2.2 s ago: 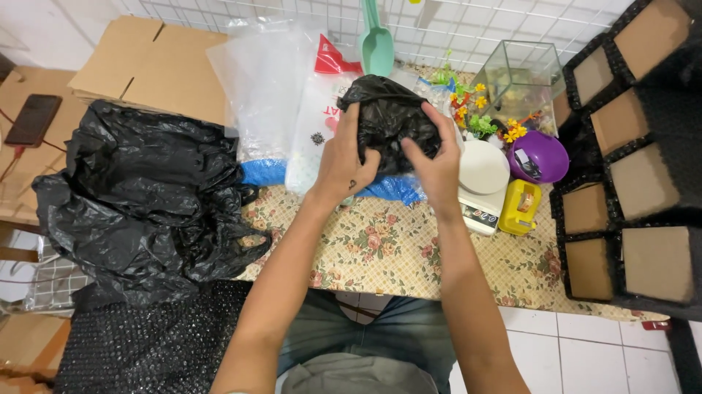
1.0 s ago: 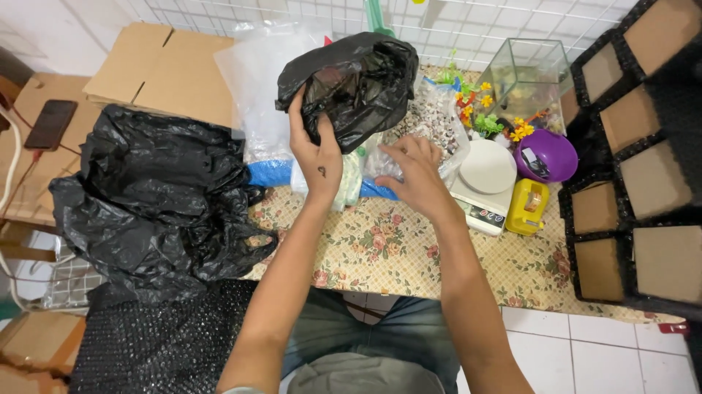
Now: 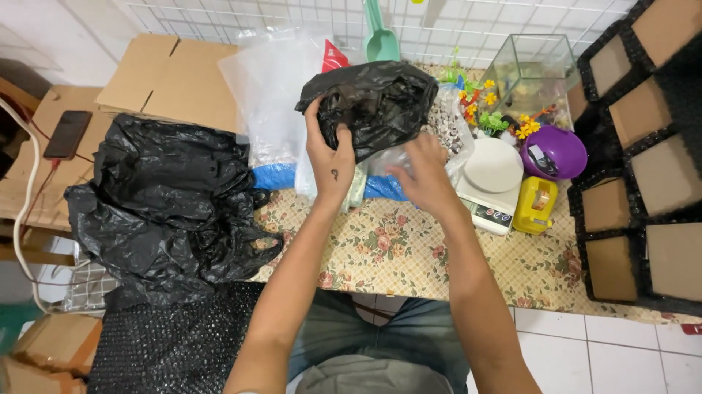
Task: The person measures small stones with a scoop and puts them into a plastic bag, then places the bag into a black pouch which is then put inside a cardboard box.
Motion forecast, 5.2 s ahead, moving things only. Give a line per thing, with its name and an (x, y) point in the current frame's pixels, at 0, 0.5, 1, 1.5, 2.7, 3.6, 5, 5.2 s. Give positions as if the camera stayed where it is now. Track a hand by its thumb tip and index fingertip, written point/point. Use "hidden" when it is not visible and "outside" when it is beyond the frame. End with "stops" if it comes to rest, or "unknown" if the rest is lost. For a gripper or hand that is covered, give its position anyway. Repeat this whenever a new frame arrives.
black plastic bag: (370, 106) (410, 146) (407, 147) (389, 142) (404, 132) (385, 140) (410, 129) (439, 118)
small clear bag of stones: (393, 163) (510, 116) (393, 142) (386, 149) (393, 150) hidden hidden hidden
left hand: (338, 125)/(320, 91) (378, 153)/(387, 118) (368, 155)/(369, 137) (360, 156)/(368, 125) (402, 160)/(394, 146) (313, 124)/(307, 105) (392, 143)/(357, 84) (411, 145)/(371, 91)
right hand: (386, 168)/(390, 142) (487, 107)/(515, 103) (385, 157)/(385, 135) (384, 149)/(383, 128) (456, 120)/(449, 121) (392, 164)/(425, 115) (396, 150)/(404, 133) (405, 153)/(413, 134)

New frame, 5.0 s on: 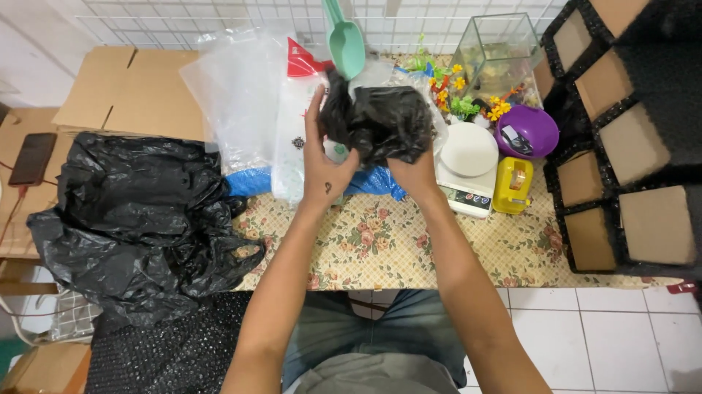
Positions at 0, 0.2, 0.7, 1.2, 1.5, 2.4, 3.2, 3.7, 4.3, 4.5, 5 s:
black plastic bag: (378, 123) (406, 109) (389, 107) (360, 95) (360, 98) (362, 96) (383, 135) (361, 146) (344, 147) (344, 144) (370, 95)
left hand: (361, 139)/(317, 82) (377, 139)/(335, 88) (368, 130)/(351, 110) (346, 110)/(324, 107) (337, 108)/(323, 105) (328, 110)/(323, 102) (332, 128)/(344, 127) (320, 111)/(318, 117) (281, 118)/(281, 119) (278, 123)/(283, 118) (330, 118)/(316, 88)
right hand: (369, 145)/(375, 126) (377, 146)/(384, 127) (384, 135)/(393, 114) (407, 114)/(411, 98) (411, 120)/(428, 87) (408, 112)/(403, 99) (423, 111)/(429, 91) (391, 131)/(388, 127) (372, 154)/(373, 125) (362, 174)/(368, 118) (373, 134)/(396, 103)

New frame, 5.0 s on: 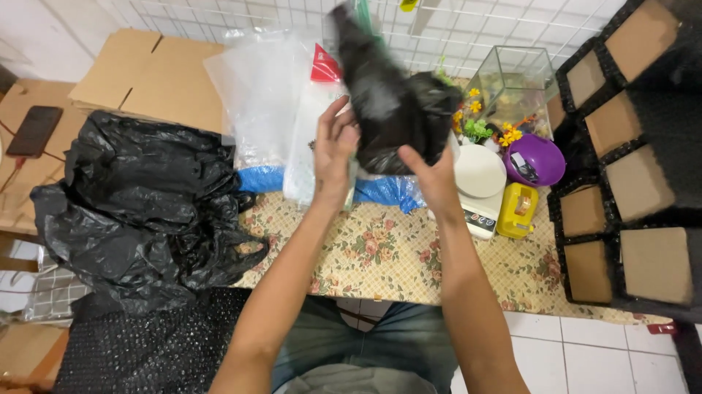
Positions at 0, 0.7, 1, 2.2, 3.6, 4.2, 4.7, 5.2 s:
black plastic bag: (395, 109) (380, 106) (386, 110) (397, 99) (384, 115) (378, 128) (386, 141) (402, 112)
left hand: (359, 127)/(346, 97) (383, 129)/(377, 131) (377, 134)/(378, 141) (375, 138)/(377, 132) (391, 145)/(383, 145) (357, 127)/(346, 126) (380, 80)/(366, 83) (333, 58)/(324, 64)
right hand: (394, 148)/(418, 120) (428, 134)/(460, 100) (444, 130)/(455, 104) (417, 134)/(424, 110) (388, 152)/(407, 121) (380, 160)/(378, 143) (384, 162)/(381, 168) (408, 138)/(401, 147)

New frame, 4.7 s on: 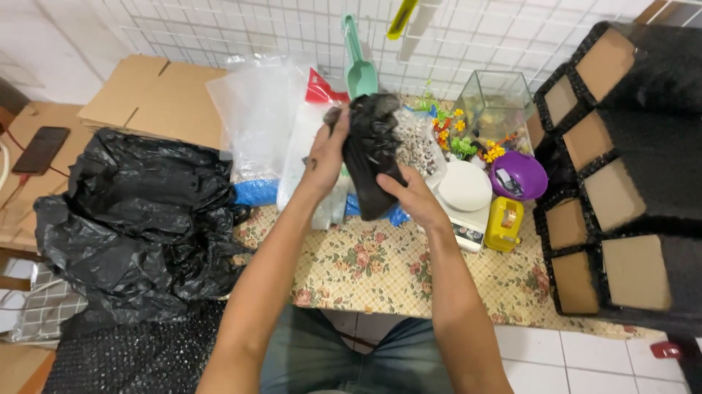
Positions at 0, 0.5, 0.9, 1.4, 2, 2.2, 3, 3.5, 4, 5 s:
black plastic bag: (371, 153) (386, 127) (373, 143) (354, 127) (417, 101) (406, 100) (402, 115) (407, 119) (411, 122) (412, 134)
left hand: (361, 95)/(352, 101) (320, 78)/(312, 84) (392, 91)/(371, 79) (319, 66)/(302, 48) (425, 166)/(408, 141) (412, 159)/(395, 140) (378, 144)/(380, 137) (378, 148)/(384, 152) (385, 150)/(390, 149) (380, 149)/(380, 143)
right hand: (370, 173)/(368, 179) (392, 150)/(386, 159) (368, 180)/(376, 186) (378, 171)/(379, 184) (411, 140)/(401, 152) (405, 142)/(405, 146) (391, 146)/(419, 123) (406, 147)/(403, 129) (406, 148)/(399, 137) (402, 158)/(405, 140)

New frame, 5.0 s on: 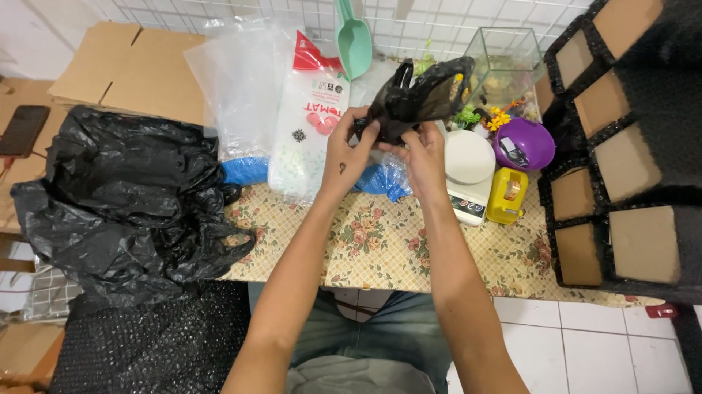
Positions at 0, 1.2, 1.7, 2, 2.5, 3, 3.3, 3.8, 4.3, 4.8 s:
black plastic bag: (411, 102) (396, 119) (391, 126) (401, 128) (394, 134) (398, 119) (403, 118) (405, 115) (398, 119) (386, 130)
left hand: (377, 119)/(376, 112) (386, 135)/(379, 111) (369, 141)/(376, 115) (379, 139)/(395, 123) (389, 149)/(396, 116) (384, 139)/(380, 123) (397, 131)/(375, 103) (389, 129)/(387, 121) (390, 133)/(385, 117) (376, 135)/(370, 126)
right hand: (400, 128)/(404, 109) (398, 131)/(415, 100) (390, 131)/(392, 115) (413, 121)/(410, 113) (407, 139)/(409, 126) (413, 129)/(409, 123) (411, 134)/(403, 128) (411, 121)/(402, 113) (397, 126)/(419, 88) (392, 142)/(391, 119)

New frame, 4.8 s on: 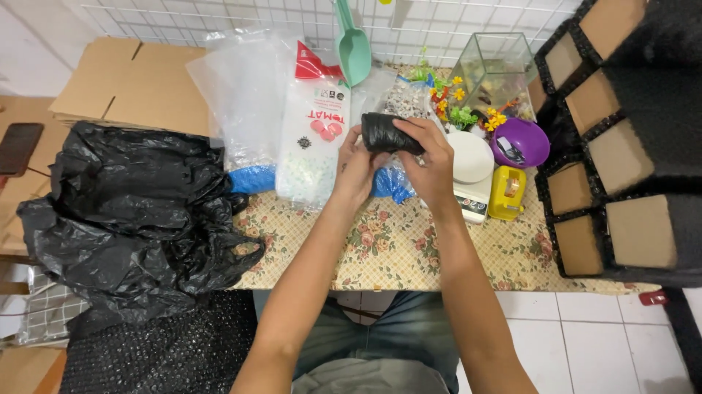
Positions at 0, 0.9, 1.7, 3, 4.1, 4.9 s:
black plastic bag: (391, 134) (462, 156) (464, 155) (456, 159) stops
brown cardboard box: (134, 86) (134, 86) (134, 86) (108, 87) (126, 87) (249, 34)
left hand: (379, 138)/(373, 130) (466, 160)/(455, 142) (463, 156)/(455, 144) (163, 139)/(148, 124) (168, 145)/(172, 123) (228, 160)/(219, 139)
right hand: (396, 144)/(396, 123) (473, 157)/(477, 146) (470, 157)/(475, 151) (192, 130)/(196, 115) (192, 118)/(189, 117) (384, 59)/(383, 53)

